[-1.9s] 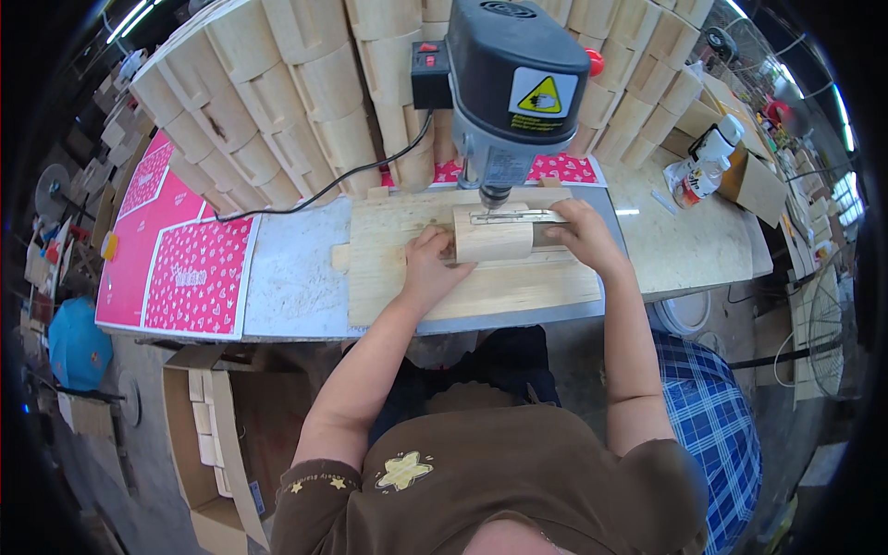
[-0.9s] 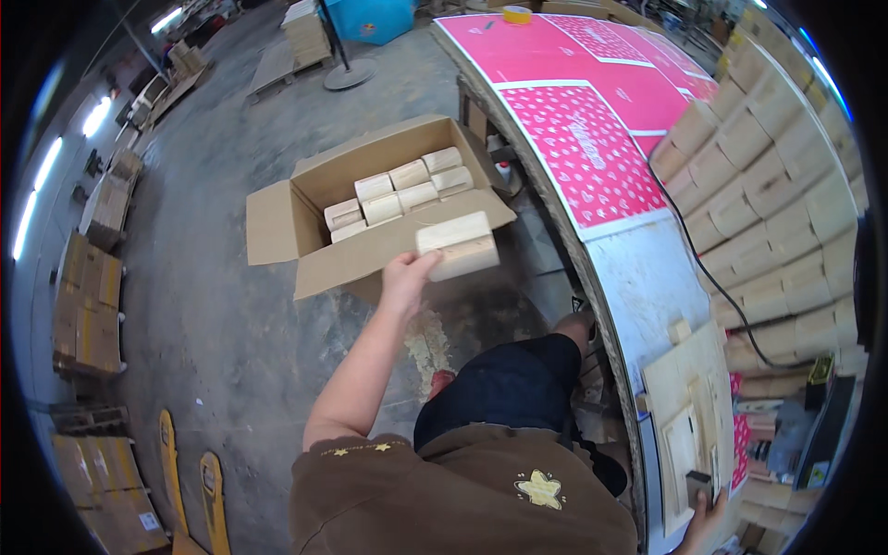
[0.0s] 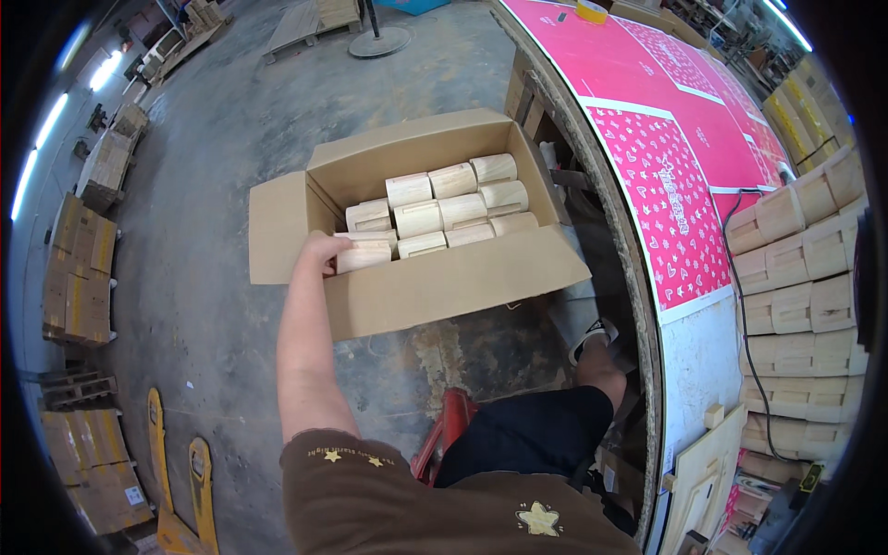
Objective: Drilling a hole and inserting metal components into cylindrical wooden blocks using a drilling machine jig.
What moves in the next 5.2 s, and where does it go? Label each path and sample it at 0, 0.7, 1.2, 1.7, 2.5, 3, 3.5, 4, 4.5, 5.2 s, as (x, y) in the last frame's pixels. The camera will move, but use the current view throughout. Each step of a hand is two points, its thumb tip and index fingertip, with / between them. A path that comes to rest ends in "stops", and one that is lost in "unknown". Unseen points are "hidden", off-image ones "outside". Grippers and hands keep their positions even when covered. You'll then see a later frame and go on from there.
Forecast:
cylindrical wooden block: (778, 200) (778, 200) (778, 200) (778, 200) (778, 200) (778, 200) (778, 200) (778, 200) (766, 188) (751, 468)
wooden sliding jig with metal guide: (700, 517) (694, 538) (695, 542) (689, 549) (688, 550) (678, 552) (670, 538) (679, 522) (670, 530) (678, 525)
left hand: (350, 248)/(340, 250) (367, 242)/(351, 243) (387, 249)/(371, 254) (387, 248)/(369, 246) (362, 243)/(351, 253) (380, 223)/(358, 214) (625, 251)/(622, 245) (781, 218)/(778, 195) (769, 216)/(764, 170) (736, 469)/(779, 440)
right hand: (699, 536)/(717, 528) outside/(708, 554) outside outside outside outside outside outside/(682, 554) outside outside/(686, 551)

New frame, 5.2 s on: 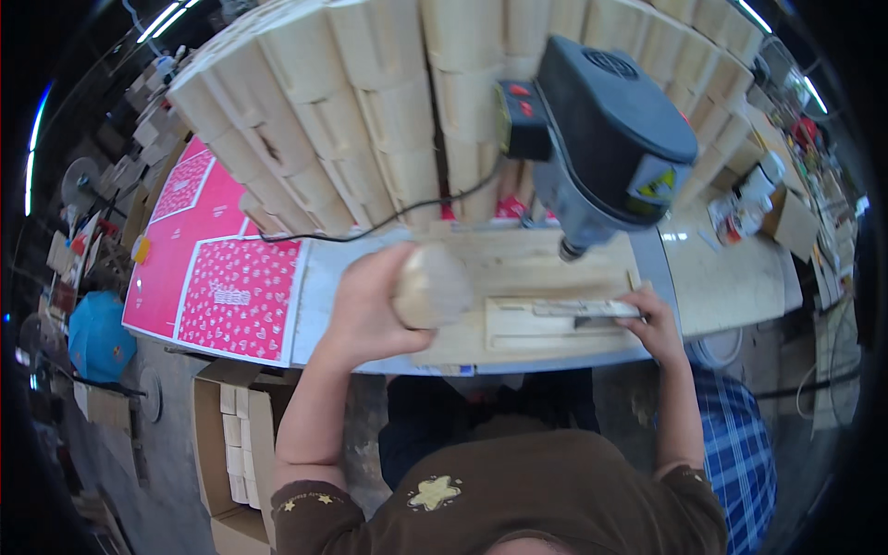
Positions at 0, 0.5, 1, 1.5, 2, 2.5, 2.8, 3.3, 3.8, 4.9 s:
cylindrical wooden block: (431, 286) (512, 322) (552, 333) (550, 281) (529, 283) (529, 284) (530, 282) (547, 282) stops
wooden sliding jig with metal guide: (569, 319) (584, 323) (583, 330) (591, 283) (578, 283) (575, 284) (577, 283) (591, 282) (600, 278) (594, 285)
drill press feed lever with red knob: hidden (677, 124) (677, 124) (677, 124) (677, 124) (693, 158) (656, 293) (694, 148) (671, 277) (665, 118)
left hand: (423, 314)/(403, 237) (495, 350)/(513, 290) (538, 361)/(548, 300) (530, 328)/(508, 277) (505, 319)/(495, 282) (502, 316)/(498, 291) (503, 320)/(498, 288) (517, 316)/(510, 290) (527, 316)/(520, 284) (523, 310)/(519, 289)
right hand: (621, 325)/(620, 303) (619, 320)/(617, 300) (601, 329)/(597, 309) (610, 283)/(612, 262) (599, 275)/(608, 237) (682, 147)/(677, 151) (641, 278)/(641, 272) (674, 139)/(674, 145) (659, 263)/(658, 264) (614, 286)/(617, 264)

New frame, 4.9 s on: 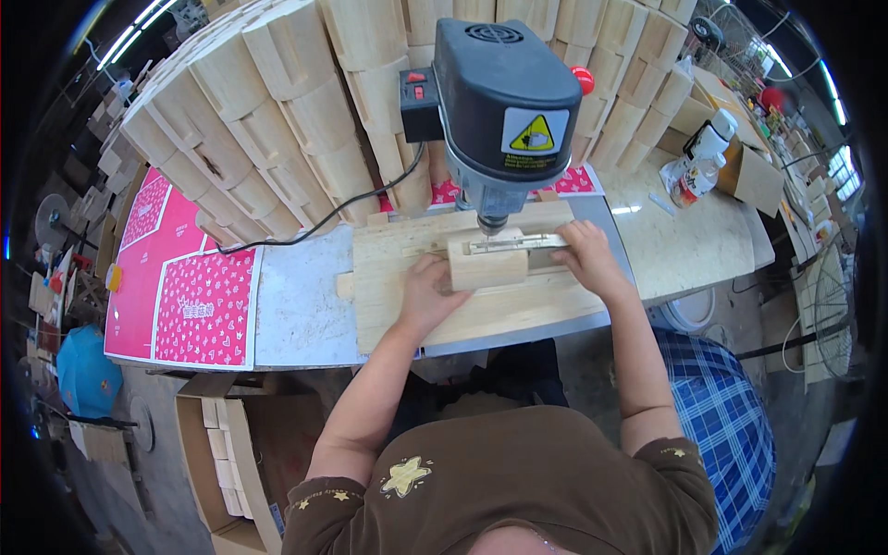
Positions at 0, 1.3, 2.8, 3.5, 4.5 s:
cylindrical wooden block: (488, 261) (470, 258) (498, 253) (495, 257) (438, 290)
wooden sliding jig with metal guide: (534, 257) (516, 254) (544, 248) (539, 252) (511, 277)
drill press feed lever with red knob: (581, 80) (581, 80) (584, 73) (584, 245) (583, 79)
left hand: (464, 290)/(457, 270) (452, 301)/(437, 268) (471, 295)/(461, 264) (471, 296)/(461, 265) (421, 323)/(410, 310)
right hand: (556, 256)/(556, 234) (538, 253)/(537, 227) (572, 63)/(578, 76) (566, 230)/(567, 224) (545, 264)/(541, 246)

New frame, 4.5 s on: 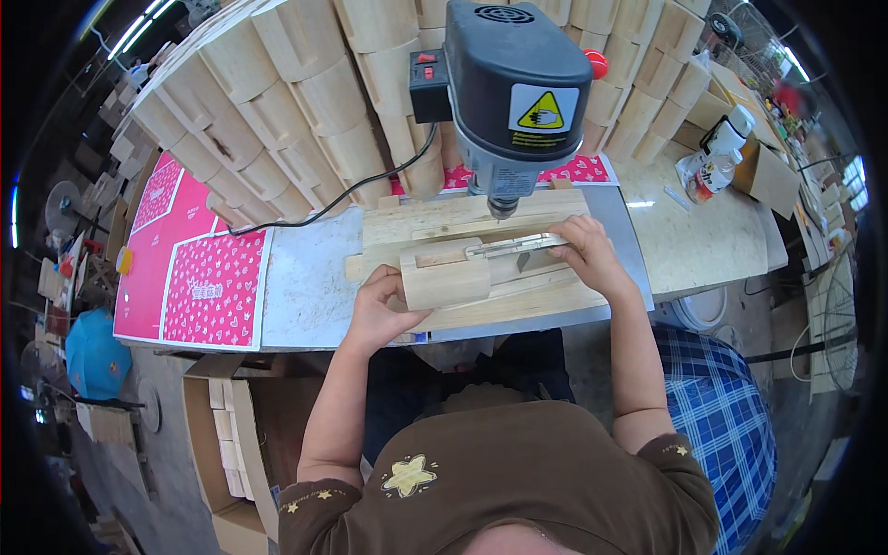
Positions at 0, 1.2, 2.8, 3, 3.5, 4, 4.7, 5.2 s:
cylindrical wooden block: (445, 275) (434, 296) (472, 246) (477, 246) (510, 240) (508, 240) (507, 243) (429, 286)
wooden sliding jig with metal guide: (520, 264) (520, 284) (524, 243) (527, 242) (557, 236) (553, 237) (554, 238) (531, 275)
drill press feed lever with red knob: (595, 64) (595, 64) (620, 195) (582, 237) (604, 57) (592, 240) (607, 65) hidden
left hand: (427, 307)/(417, 294) (409, 280)/(407, 301) (451, 286)/(438, 257) (455, 285)/(443, 256) (486, 277)/(474, 249) (484, 279)/(472, 248) (487, 272)/(478, 249) (404, 314)/(393, 298)
right hand: (555, 252)/(552, 233) (558, 276)/(555, 255) (599, 169)/(599, 175) (563, 228)/(562, 214) (585, 43)/(590, 54) (574, 230)/(570, 224) (580, 87)/(578, 81) (572, 268)/(574, 245)

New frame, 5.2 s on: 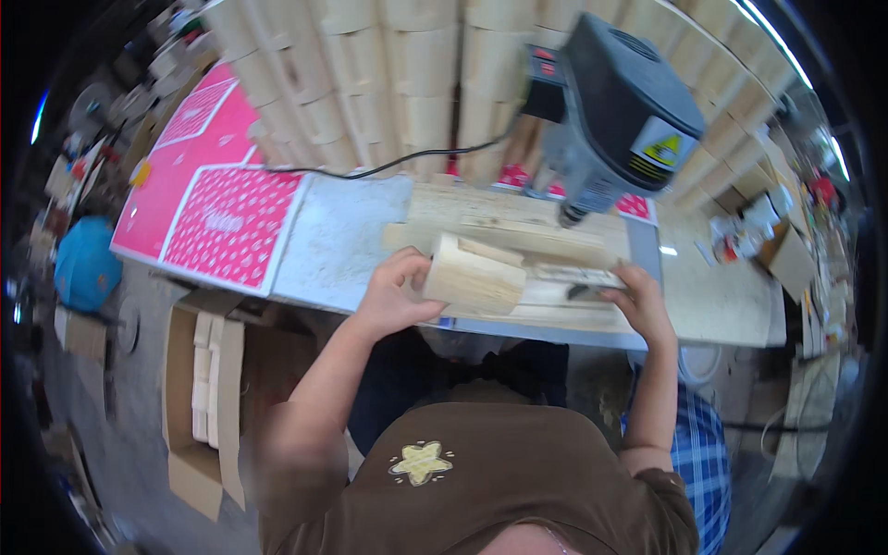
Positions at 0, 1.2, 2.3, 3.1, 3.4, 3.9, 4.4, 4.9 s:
cylindrical wooden block: (476, 275) (225, 343) (206, 336) (206, 336) (206, 336) (206, 336) hidden hidden
cylindrical wooden block: (266, 139) (266, 139) (271, 141) (286, 142) (280, 138) (212, 125) (406, 260) (487, 283)
wooden sliding jig with metal guide: (566, 290) (562, 282) (556, 293) (558, 295) (551, 299) (535, 297) (537, 285) (545, 290)
left hand: (440, 296)/(433, 278) (233, 349)/(235, 363) (274, 157)/(253, 139) (286, 149)/(281, 132) (279, 150)/(268, 133) (219, 142)/(203, 135) (391, 241)/(398, 220) (490, 262)/(489, 252)
right hand: (606, 294)/(613, 272) (612, 298)/(617, 281) (602, 308)/(607, 288) (603, 306)/(609, 289) (597, 311)/(603, 295) (585, 309)/(590, 287) (585, 291)/(588, 269) (579, 292)/(581, 269)

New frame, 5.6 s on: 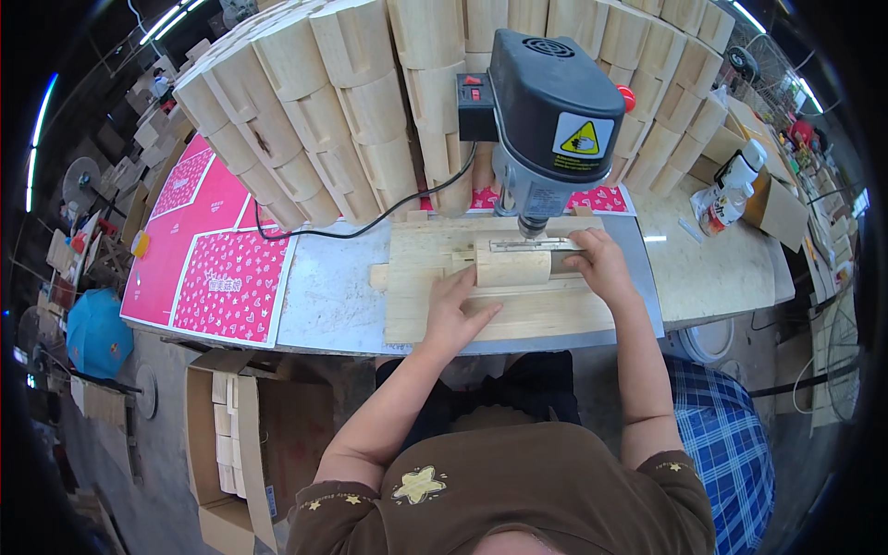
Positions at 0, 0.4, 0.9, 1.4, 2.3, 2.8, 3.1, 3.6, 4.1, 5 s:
cylindrical wooden block: (512, 262) (501, 262) (496, 266) (496, 265) (526, 263) (526, 262) (515, 263) (456, 290) (493, 285) (498, 265)
wooden sliding jig with metal guide: (555, 259) (549, 261) (544, 263) (545, 262) (569, 262) (573, 260) (562, 261) (534, 287) (540, 285) (546, 264)
drill press feed lever with red knob: (624, 99) (624, 99) (645, 203) (615, 246) (599, 255) (621, 97) stops
left hand: (495, 307)/(476, 265) (477, 299)/(465, 268) (475, 300)/(462, 267) (476, 300)/(465, 268) (502, 294)/(487, 266) (509, 290)/(498, 267) (494, 289)/(485, 271) (430, 276)/(423, 294) (466, 268)/(458, 289) (473, 300)/(464, 267)
right hand: (572, 261)/(572, 239) (595, 207)/(599, 178) (620, 181)/(622, 186) (604, 225)/(600, 218) (591, 246)/(588, 236) (607, 99)/(603, 98) (574, 258)/(581, 239) (568, 281)/(579, 265) (562, 285)/(573, 267) (572, 230)/(584, 191)

